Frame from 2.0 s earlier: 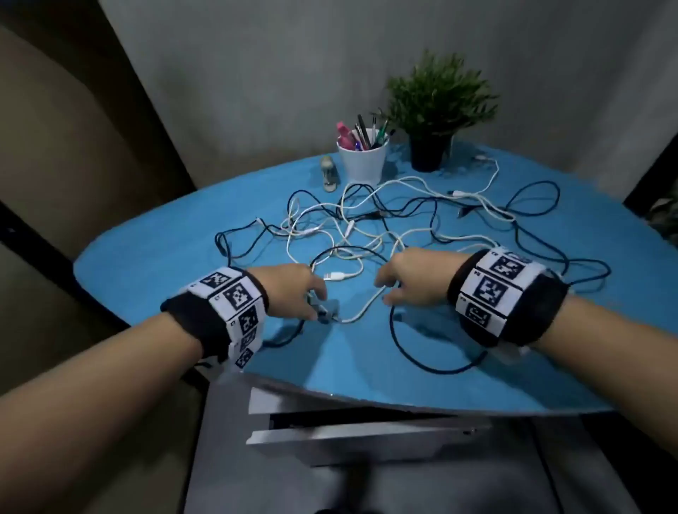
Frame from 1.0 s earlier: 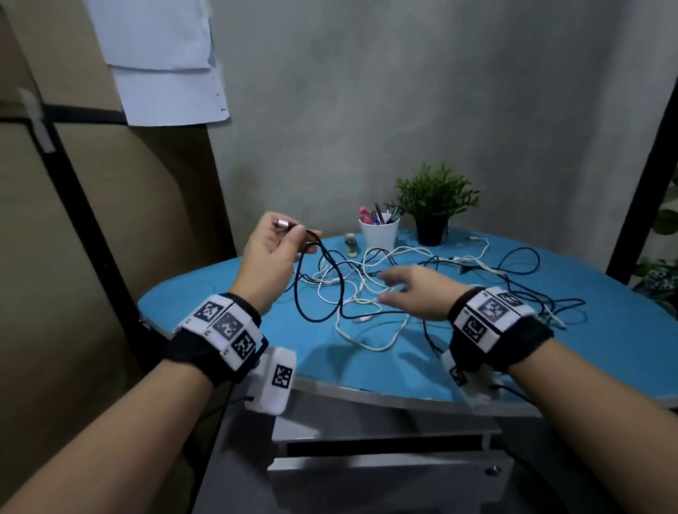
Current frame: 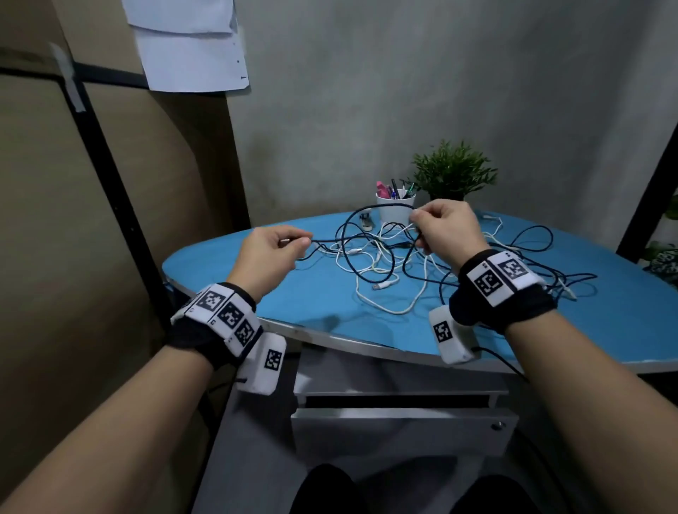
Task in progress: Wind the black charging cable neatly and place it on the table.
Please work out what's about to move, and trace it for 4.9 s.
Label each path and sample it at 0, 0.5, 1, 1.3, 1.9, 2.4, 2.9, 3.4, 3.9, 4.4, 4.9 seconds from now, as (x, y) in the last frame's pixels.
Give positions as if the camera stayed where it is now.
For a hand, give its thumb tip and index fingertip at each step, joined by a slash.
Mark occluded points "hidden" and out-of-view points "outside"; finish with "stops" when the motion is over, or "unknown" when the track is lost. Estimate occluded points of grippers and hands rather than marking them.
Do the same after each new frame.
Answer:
black charging cable with white plug adapter: (371, 242) (370, 228) (371, 220) (373, 258) (386, 294) (397, 287) (430, 282) (422, 246) (432, 259) (441, 248) (462, 272)
left hand: (306, 239)/(313, 237) (337, 272)/(328, 244) (343, 241)/(343, 258) (328, 222)/(339, 239) (337, 277)/(321, 239) (356, 247)/(363, 252) (393, 296)/(386, 308) (406, 231)/(410, 236) (398, 254)/(397, 261) (381, 218)/(384, 219) (408, 311)/(417, 318)
right hand: (413, 213)/(408, 224) (399, 212)/(395, 221) (412, 222)/(406, 207) (363, 302)/(371, 271) (402, 286)/(396, 299) (408, 280)/(405, 300) (444, 230)/(430, 232) (445, 211)/(434, 228) (452, 229)/(445, 246) (459, 214)/(458, 245) (463, 218)/(448, 228)

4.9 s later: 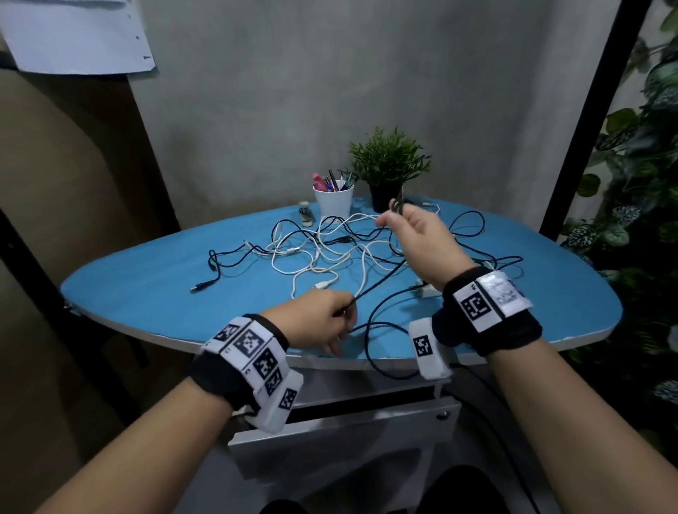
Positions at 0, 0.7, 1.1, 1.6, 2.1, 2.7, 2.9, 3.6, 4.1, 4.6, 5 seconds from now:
black charging cable with white plug adapter: (392, 271) (381, 239) (396, 270) (358, 248) (406, 239) (391, 249) (374, 250) (407, 249) (375, 251) (380, 251) (374, 251)
left hand: (341, 317)/(350, 325) (336, 266)/(347, 271) (336, 317)/(341, 326) (307, 209)/(313, 210) (341, 300)/(339, 308) (335, 238)/(338, 240) (334, 209)/(340, 211) (352, 303)/(360, 313) (348, 237)/(359, 238) (366, 242)/(384, 264) (351, 224)/(362, 248)
right hand: (389, 213)/(376, 225) (396, 208)/(381, 241) (393, 221)/(378, 233) (353, 264)/(369, 297) (431, 192)/(409, 204) (397, 237)/(397, 252) (367, 253)/(383, 283) (405, 212)/(388, 219) (366, 248)/(375, 270) (402, 211)/(398, 246) (388, 245)/(382, 261)

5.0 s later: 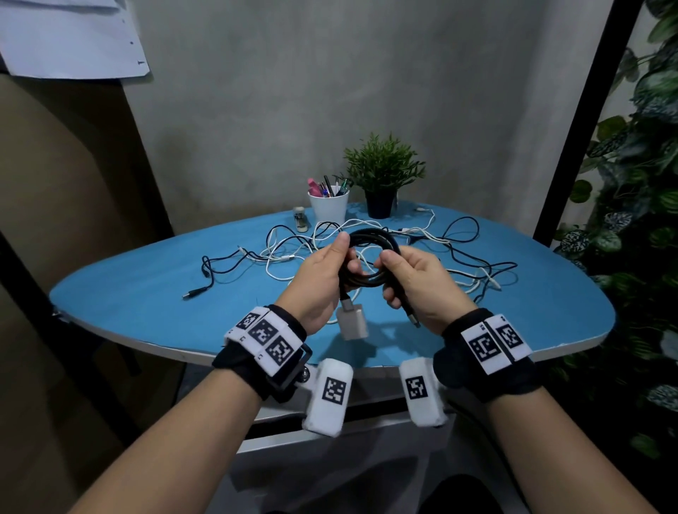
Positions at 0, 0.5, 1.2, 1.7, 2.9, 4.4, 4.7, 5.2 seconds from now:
black charging cable with white plug adapter: (369, 259) (348, 270) (351, 284) (368, 264) (350, 268) (354, 260) stops
left hand: (345, 231)/(356, 255) (338, 228)/(330, 256) (344, 251)/(335, 278) (344, 228)/(347, 258) (329, 229)/(325, 264) (335, 229)/(328, 256) (339, 233)/(333, 257) (337, 228)/(338, 257)
right hand: (382, 252)/(376, 268) (385, 275)/(376, 285) (373, 263)/(376, 261) (373, 256)/(395, 247) (366, 262)/(357, 273) (372, 267)/(379, 266) (378, 263)/(385, 262) (371, 267)/(378, 264)

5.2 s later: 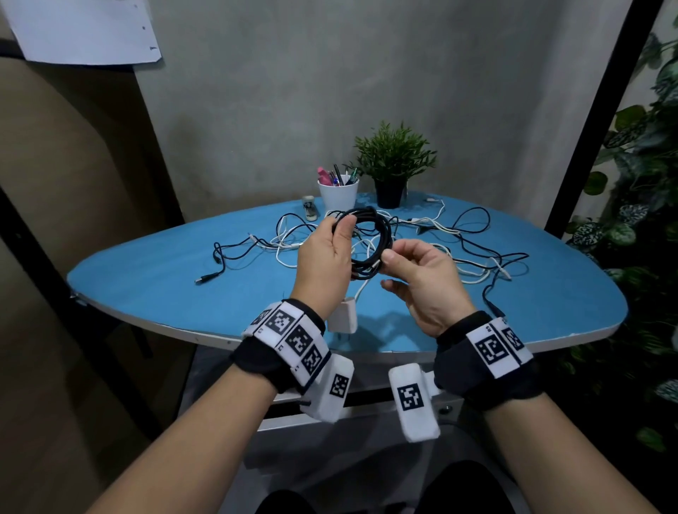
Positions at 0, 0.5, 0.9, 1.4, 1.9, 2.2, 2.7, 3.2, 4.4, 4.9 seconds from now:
black charging cable with white plug adapter: (364, 244) (366, 243) (374, 242) (372, 246) (374, 249) (372, 251) (389, 241) (385, 243) (360, 260) (355, 264)
left hand: (351, 213)/(351, 241) (341, 211)/(354, 234) (355, 211)/(360, 243) (362, 216)/(357, 247) (365, 224)/(364, 248) (359, 222)/(354, 249) (352, 276)/(345, 276) (372, 297)/(366, 298) (351, 249)/(361, 247) (361, 257)/(362, 265)
right hand: (383, 253)/(391, 249) (382, 253)/(391, 241) (390, 250)/(399, 236) (390, 239)/(388, 237) (383, 247)/(386, 236) (386, 247)/(377, 235) (405, 227)/(398, 223) (399, 226)/(391, 221) (365, 249)/(355, 239) (370, 253)/(359, 242)

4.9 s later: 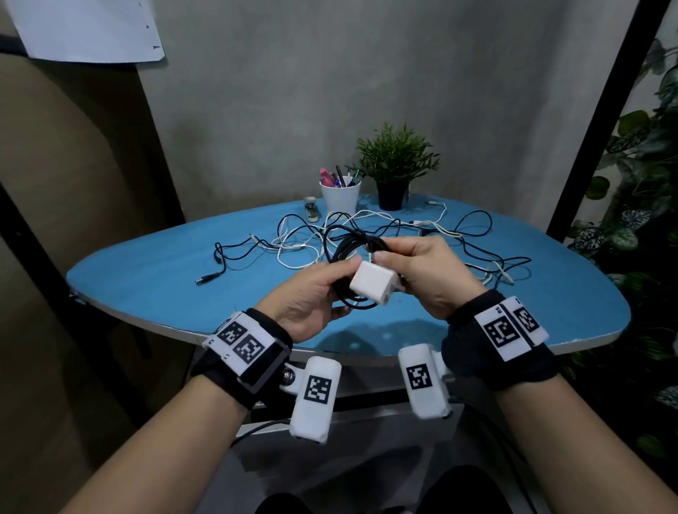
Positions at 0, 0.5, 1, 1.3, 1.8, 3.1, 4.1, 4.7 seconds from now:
black charging cable with white plug adapter: (358, 267) (388, 251) (384, 251) (367, 246) (358, 249) (330, 265) (240, 273) (241, 258)
left hand: (365, 260)/(365, 268) (378, 289)/(367, 286) (346, 276)/(334, 278) (333, 241)/(333, 248) (328, 241)/(335, 235) (306, 255)/(316, 273) (217, 248)/(223, 265) (219, 226)/(219, 235)
right hand: (374, 256)/(363, 244) (402, 235)/(395, 224) (400, 234)/(391, 223) (386, 242)/(380, 240) (383, 241)/(386, 240) (350, 250)/(345, 255) (248, 269)/(243, 270) (280, 285)/(284, 288)

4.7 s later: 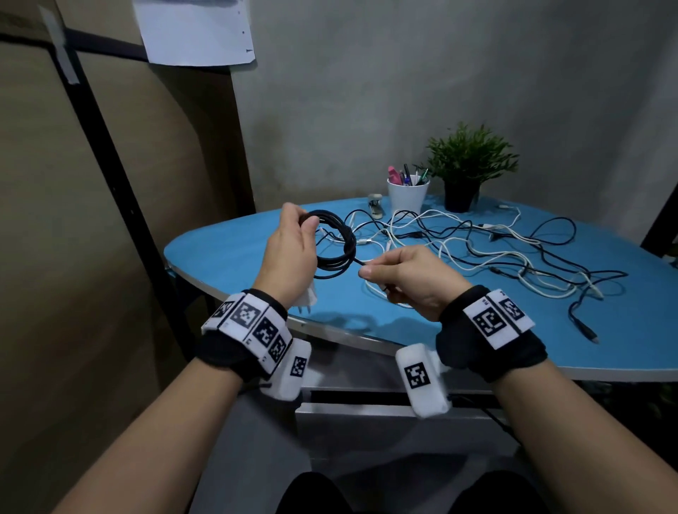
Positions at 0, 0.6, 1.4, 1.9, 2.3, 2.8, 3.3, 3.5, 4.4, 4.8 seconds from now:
black charging cable with white plug adapter: (328, 245) (373, 257) (375, 254) (365, 254) (359, 255) (361, 260) (361, 258) (362, 262) (318, 263) (281, 257)
left hand: (312, 214)/(310, 222) (364, 236)/(359, 242) (363, 217)/(356, 236) (374, 278)/(356, 245) (361, 272)/(348, 246) (374, 282)/(355, 249) (360, 266)/(352, 245) (358, 275)/(352, 245) (306, 246)/(311, 255) (274, 257)/(281, 260)
right hand: (360, 274)/(365, 277) (386, 248)/(396, 252) (385, 243)/(403, 235) (375, 243)/(394, 231) (368, 245)/(385, 233) (370, 249)/(385, 238) (373, 251)/(388, 234) (373, 252)/(383, 238) (330, 259)/(335, 256) (293, 252)/(295, 250)

